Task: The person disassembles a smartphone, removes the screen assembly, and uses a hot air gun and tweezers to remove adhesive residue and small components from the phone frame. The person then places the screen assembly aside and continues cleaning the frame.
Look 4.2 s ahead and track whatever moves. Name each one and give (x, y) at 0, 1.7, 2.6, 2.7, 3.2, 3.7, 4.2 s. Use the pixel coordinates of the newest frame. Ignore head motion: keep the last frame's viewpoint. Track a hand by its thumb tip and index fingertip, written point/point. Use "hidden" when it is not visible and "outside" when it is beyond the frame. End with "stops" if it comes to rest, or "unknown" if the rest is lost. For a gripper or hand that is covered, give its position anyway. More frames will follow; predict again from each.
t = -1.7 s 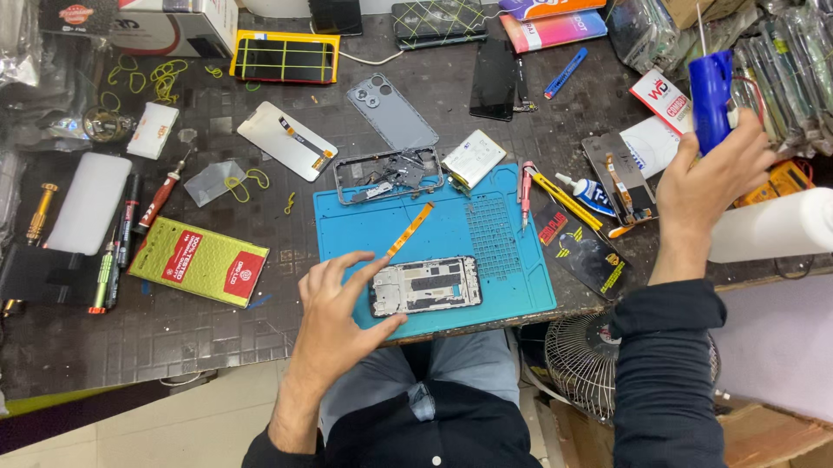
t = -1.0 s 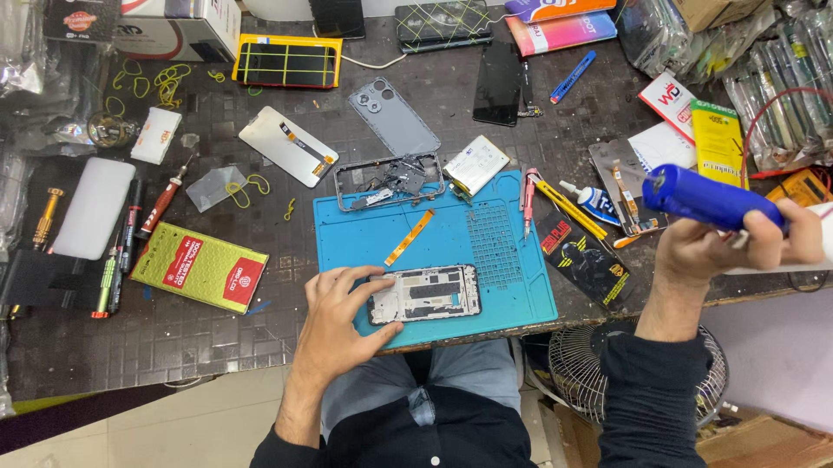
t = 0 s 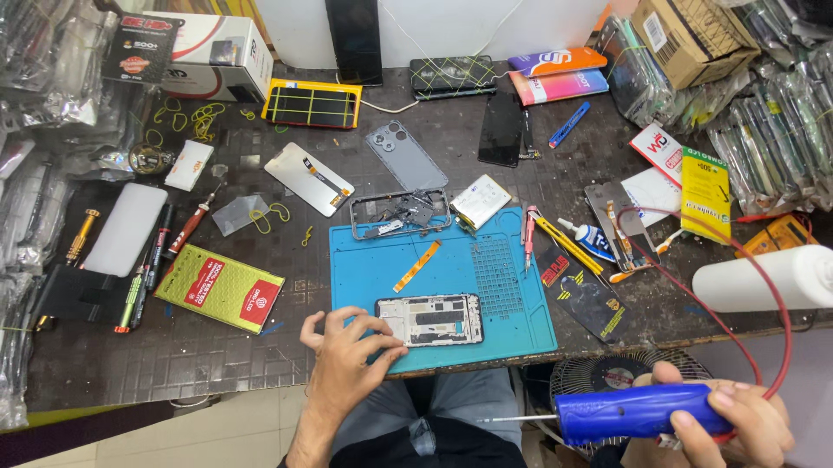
blue electric glue remover tool: (640, 412) hidden (523, 455) (522, 459) outside outside outside
red USB cable: (761, 273) (602, 343) (560, 434) (553, 417) outside outside outside
left hand: (402, 353)/(396, 349) (415, 458)/(417, 460) outside outside (512, 424)/(487, 458) outside outside
right hand: (657, 372)/(676, 412) (576, 442)/(601, 459) (512, 459)/(526, 420) (505, 463)/(530, 431) outside outside outside

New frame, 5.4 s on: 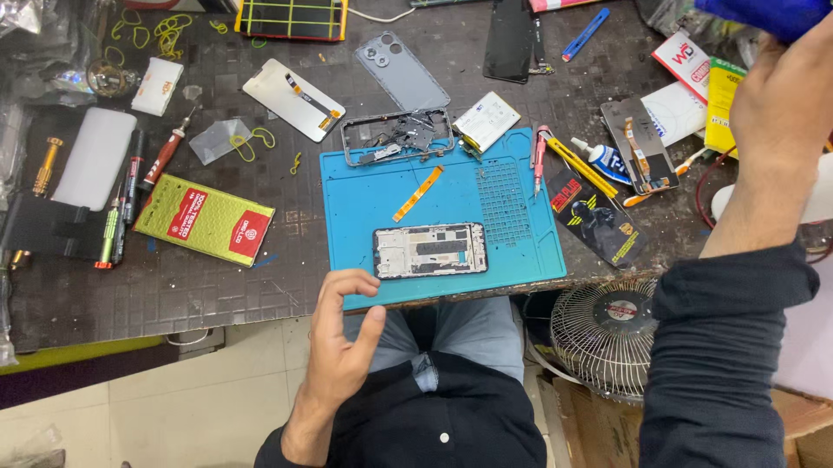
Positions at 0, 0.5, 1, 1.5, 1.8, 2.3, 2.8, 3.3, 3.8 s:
blue electric glue remover tool: (768, 13) (699, 83) (684, 75) (662, 64) (679, 84) stops
red USB cable: (703, 195) (743, 237) (726, 226) (700, 211) (702, 186) stops
small phone circuit board: hidden hidden hidden hidden hidden hidden (467, 141) (455, 178) (458, 159)
left hand: (383, 308)/(372, 289) (381, 279)/(368, 243) (373, 264)/(362, 246) (368, 268)/(358, 249) (369, 272)/(362, 252) (411, 188)/(404, 175) (436, 178)/(433, 168) (428, 142)/(417, 117) outside
right hand: (780, 64)/(815, 30) (697, 118)/(727, 109) unknown

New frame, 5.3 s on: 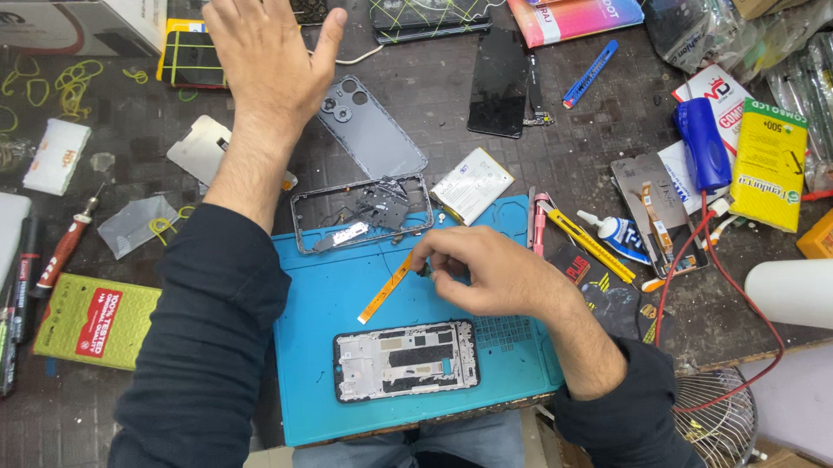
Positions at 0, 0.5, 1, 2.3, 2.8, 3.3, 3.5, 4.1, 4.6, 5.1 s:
red USB cable: (748, 302) (748, 302) (748, 302) (748, 302) (748, 302) (748, 302) (748, 302) (654, 250) (593, 217) (576, 220)
small phone circuit board: (424, 266) (429, 297) (444, 375) (424, 431) (430, 425) (426, 422) (427, 425) (426, 430) (421, 423) (421, 425)
black packet with yellow and red logo: (605, 292) (605, 292) (605, 292) (602, 340) (706, 335) (608, 102) (583, 132) stops
left hand: (328, 25)/outside (422, 305)/(422, 291) (426, 384)/(450, 381) (413, 441)/(430, 427) (416, 427)/(437, 420) (419, 421)/(458, 403) (420, 425)/(458, 397) (417, 427)/(444, 401) (413, 416)/(436, 393) (410, 423)/(438, 397)
right hand: (440, 276)/(417, 265) (441, 299)/(436, 277) (696, 166)/(606, 203) (583, 405)/(620, 352) (731, 385)/(736, 373) (690, 229)/(742, 186) (634, 335)/(654, 306) unknown

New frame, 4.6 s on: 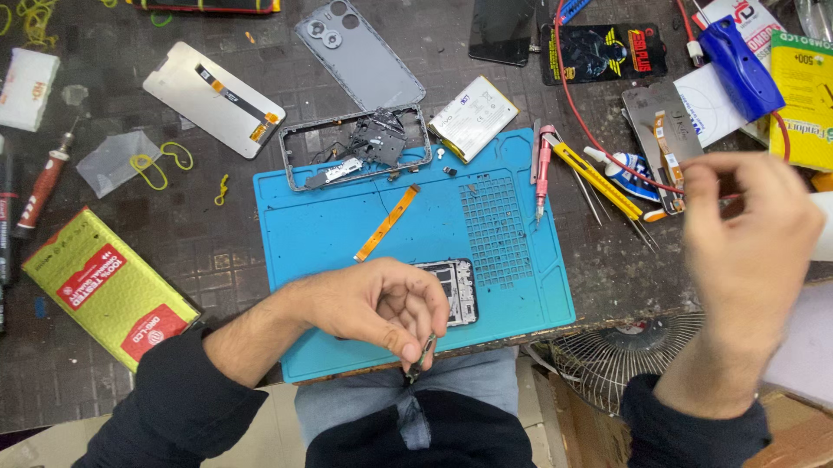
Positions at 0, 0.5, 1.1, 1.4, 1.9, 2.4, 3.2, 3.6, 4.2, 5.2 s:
red USB cable: (605, 153) (555, 160) stops
small phone circuit board: (420, 359) (420, 361) (427, 333) (435, 316) (435, 314) (434, 313) (430, 325) stops
long silver tweezers: (638, 229) (632, 244) (663, 230) (634, 245) (550, 312) (535, 319) (515, 362) (456, 402) (518, 392) (509, 384)
yellow utility knife: (596, 179) (590, 191) (535, 217) stops
left hand: (412, 351)/(436, 331) (409, 357)/(437, 334) (414, 330)/(445, 306) (424, 312)/(448, 295) (423, 317)/(449, 307) (421, 314)/(442, 296) (419, 321)/(426, 307) (422, 325)/(435, 307) (424, 325)/(441, 313) (426, 326)/(441, 314)
right hand: (700, 188)/(701, 190) (641, 258)/(650, 252) (675, 282)/(685, 283) (612, 286)/(596, 283) (497, 317)/(501, 294) (475, 321)/(480, 302) (439, 329)/(451, 317) (424, 338)/(431, 353) (459, 364)/(472, 339) (444, 348)/(453, 327)

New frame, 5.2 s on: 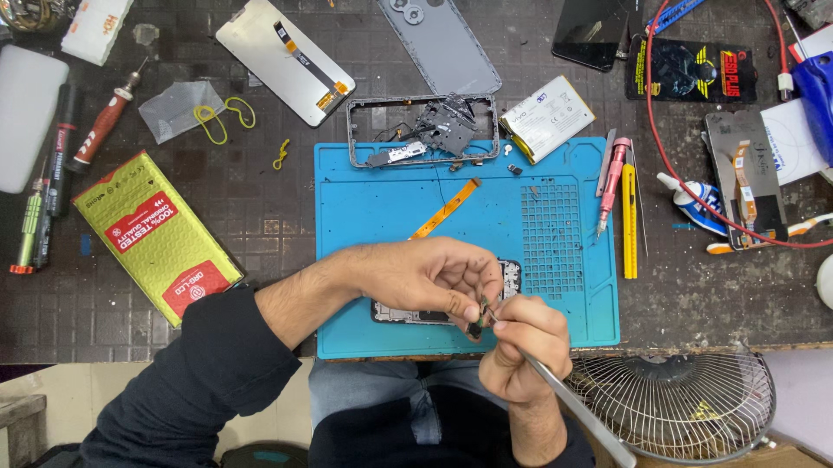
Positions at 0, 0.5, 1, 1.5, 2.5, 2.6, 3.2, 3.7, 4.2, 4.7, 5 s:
small phone circuit board: (480, 317) (483, 312) (485, 314) (448, 312) (458, 276) (458, 275) (471, 259) (472, 246) (469, 231) (461, 210) (467, 215)
long silver tweezers: (562, 390) (595, 309) (606, 324) (650, 311) (608, 94) (594, 119) (559, 163) (548, 175) (547, 174) (562, 226) (561, 205)
left hand: (476, 317)/(491, 307) (481, 310)/(495, 305) (477, 313)/(489, 302) (444, 312)/(445, 291) (449, 277)/(461, 270) (451, 277)/(465, 269) (466, 256)/(485, 242) (465, 244)/(477, 224) (463, 225)/(475, 202) (457, 209)/(462, 185) (460, 211)/(470, 185)
right hand: (497, 342)/(507, 322) (550, 329)/(525, 321) (547, 328)/(533, 308) (600, 301)/(585, 296) (559, 115)/(550, 106) (530, 137)/(542, 116) (540, 193)/(529, 174) (520, 206)/(515, 188) (520, 208)/(514, 190) (496, 237)/(504, 219) (504, 232)/(506, 212)

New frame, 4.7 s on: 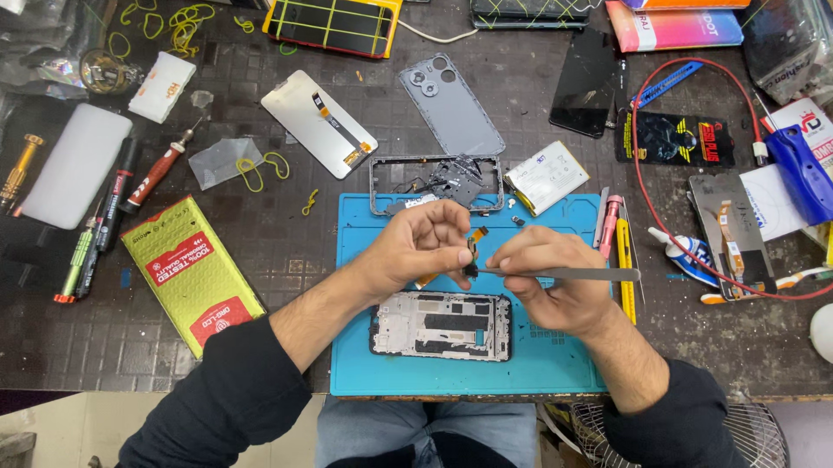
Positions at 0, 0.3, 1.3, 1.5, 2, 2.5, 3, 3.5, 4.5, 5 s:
small phone circuit board: (470, 257) (476, 262) (483, 275) (484, 286) (479, 356) (478, 326) (483, 314) (482, 293) stops
long silver tweezers: (562, 273) (561, 254) (591, 257) (588, 260) (536, 283) (550, 263) (568, 334) (565, 271) (557, 276) (551, 277)
left hand: (466, 256)/(471, 235) (469, 257)/(478, 235) (476, 275)/(480, 252) (477, 283)/(480, 258) (473, 343)/(494, 322) (474, 314)/(486, 279) (474, 305)/(475, 272) (479, 290)/(482, 259) stops
right hand: (502, 282)/(510, 266) (510, 277)/(511, 259) (538, 276)/(542, 256) (535, 282)/(536, 262) (509, 321)/(507, 312) (512, 299)/(515, 291) (499, 311)/(511, 303) (512, 305)/(512, 280) (500, 309)/(506, 283) (492, 311)/(502, 288)

